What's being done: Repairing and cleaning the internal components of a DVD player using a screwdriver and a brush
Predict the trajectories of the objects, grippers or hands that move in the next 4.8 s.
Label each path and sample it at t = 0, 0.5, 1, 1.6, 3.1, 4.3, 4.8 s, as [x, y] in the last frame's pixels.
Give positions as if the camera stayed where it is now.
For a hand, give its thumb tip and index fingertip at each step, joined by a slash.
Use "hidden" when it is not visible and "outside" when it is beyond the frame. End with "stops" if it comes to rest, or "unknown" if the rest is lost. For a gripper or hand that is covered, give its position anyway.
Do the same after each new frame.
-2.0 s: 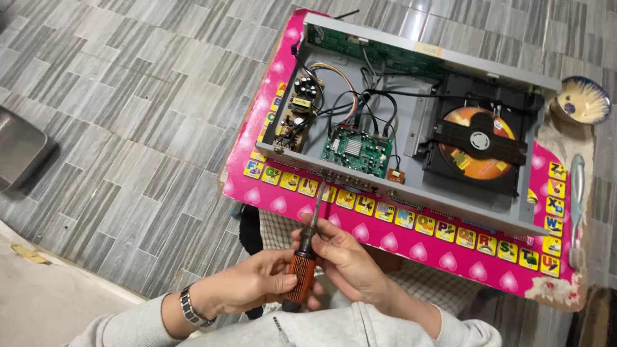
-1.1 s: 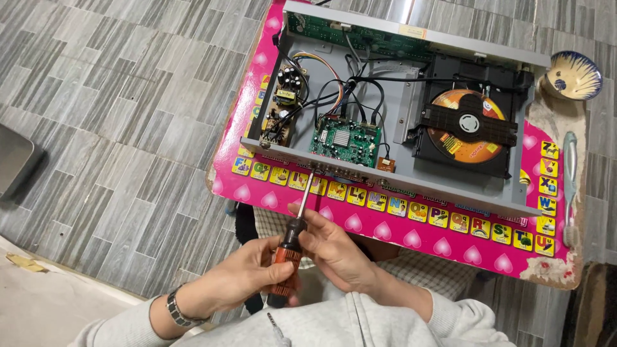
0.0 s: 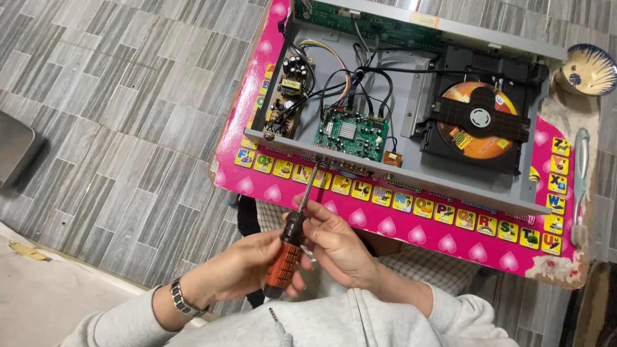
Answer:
orange and black screwdriver: [290, 245] [289, 245] [292, 244] [295, 247] [294, 246] [220, 184] [200, 142]
small blue-patterned ceramic bowl: [588, 70] [588, 70] [588, 70] [588, 70] [588, 70] [588, 70] [562, 67]
left hand: [278, 240]/[305, 242] [283, 249]/[302, 245] [288, 263]/[299, 253] [292, 274]/[290, 257] [291, 263]/[301, 256] [223, 211]/[233, 194] [191, 134]/[200, 120]
right hand: [306, 227]/[297, 206] [305, 225]/[296, 204] [308, 224]/[295, 203] [300, 233]/[292, 205] [307, 230]/[295, 213] [498, 203]/[502, 192] [565, 75]/[567, 70]

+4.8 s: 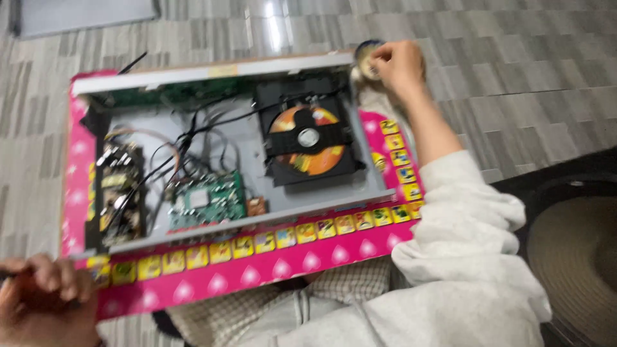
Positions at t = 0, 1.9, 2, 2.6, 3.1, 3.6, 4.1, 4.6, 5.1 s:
orange and black screwdriver: [29, 289] hidden hidden [4, 279] outside outside [273, 334] [277, 324] [277, 324]
small blue-patterned ceramic bowl: [369, 58] [376, 74] [369, 81] [386, 70] stops
right hand: [376, 62]/[376, 57] [392, 75]/[397, 71] [393, 79]/[395, 78] [455, 66]/[449, 63] [403, 212]/[397, 202] [343, 235]/[336, 218] [319, 244]/[312, 240] [315, 236]/[308, 237] [313, 237]/[305, 238]

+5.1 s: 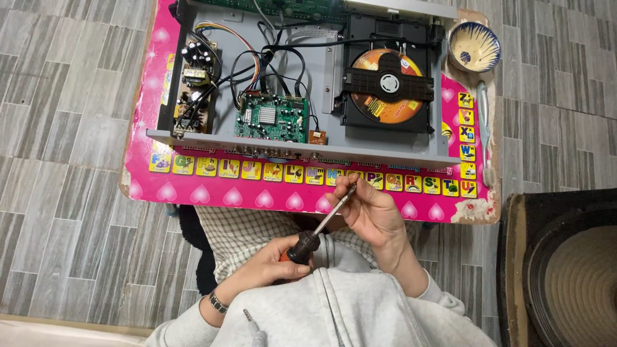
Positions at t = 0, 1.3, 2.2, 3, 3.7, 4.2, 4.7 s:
orange and black screwdriver: [303, 249] [276, 244] [275, 239] [280, 240] [287, 241] [284, 241] [289, 246]
left hand: [305, 271]/[307, 264] [288, 264]/[286, 257] [286, 251]/[286, 247] [265, 260]/[290, 253] [279, 271]/[282, 254] [274, 269]/[295, 256] [281, 283]/[291, 263]
right hand: [362, 181]/[354, 180] [308, 176]/[301, 169] [303, 177]/[290, 163] [283, 232]/[274, 211] [284, 234]/[271, 205] [292, 230]/[276, 206] [297, 231]/[277, 207]

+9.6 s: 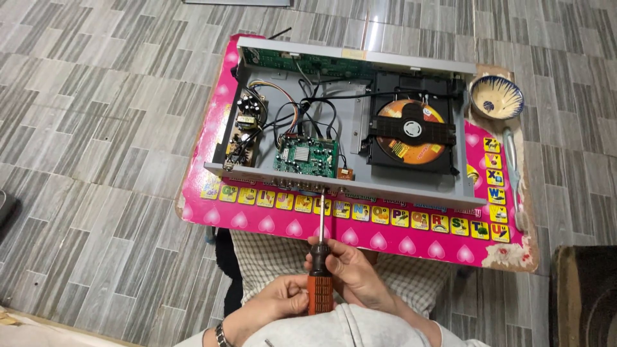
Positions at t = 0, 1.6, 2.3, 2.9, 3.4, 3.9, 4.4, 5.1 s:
orange and black screwdriver: [320, 273] [315, 275] [307, 262] [275, 255] [257, 250] [299, 268] [355, 269] [360, 267]
left hand: [309, 300]/[326, 291] [306, 299]/[312, 299] [292, 298]/[301, 282] unknown
right hand: [326, 259]/[310, 242] [318, 261]/[308, 241] [327, 246]/[307, 236] [492, 109]/[498, 102] [480, 106]/[484, 105] [489, 176]/[489, 159] [428, 200]/[420, 189] [433, 204]/[427, 203]

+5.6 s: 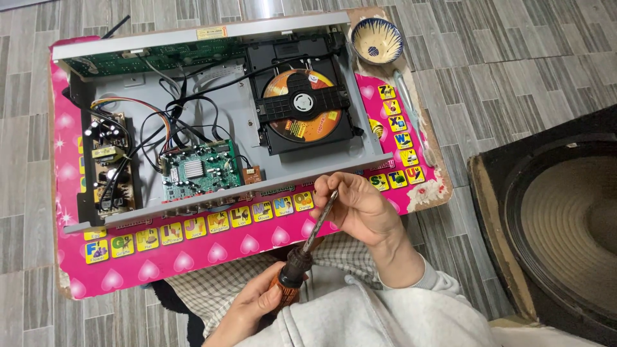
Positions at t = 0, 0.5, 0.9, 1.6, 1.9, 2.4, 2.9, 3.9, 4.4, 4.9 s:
orange and black screwdriver: [295, 268] [286, 273] [283, 274] [283, 275] [279, 277] [263, 285] [256, 285] [251, 286] stops
left hand: [282, 288]/[304, 277] [277, 293]/[291, 273] [273, 295]/[288, 277] [274, 298]/[285, 276] [274, 298]/[284, 280] [261, 302]/[277, 279] [252, 299]/[275, 288] [240, 301]/[275, 297] [235, 299]/[271, 298] [236, 300]/[269, 294]
right hand: [341, 189]/[334, 188] [330, 202]/[327, 198] [325, 198]/[318, 198] [325, 201]/[315, 200] [316, 203]/[306, 199] [262, 213]/[247, 204] [256, 217]/[238, 203] [255, 215]/[235, 199] [250, 218]/[232, 200] [244, 222]/[231, 198]

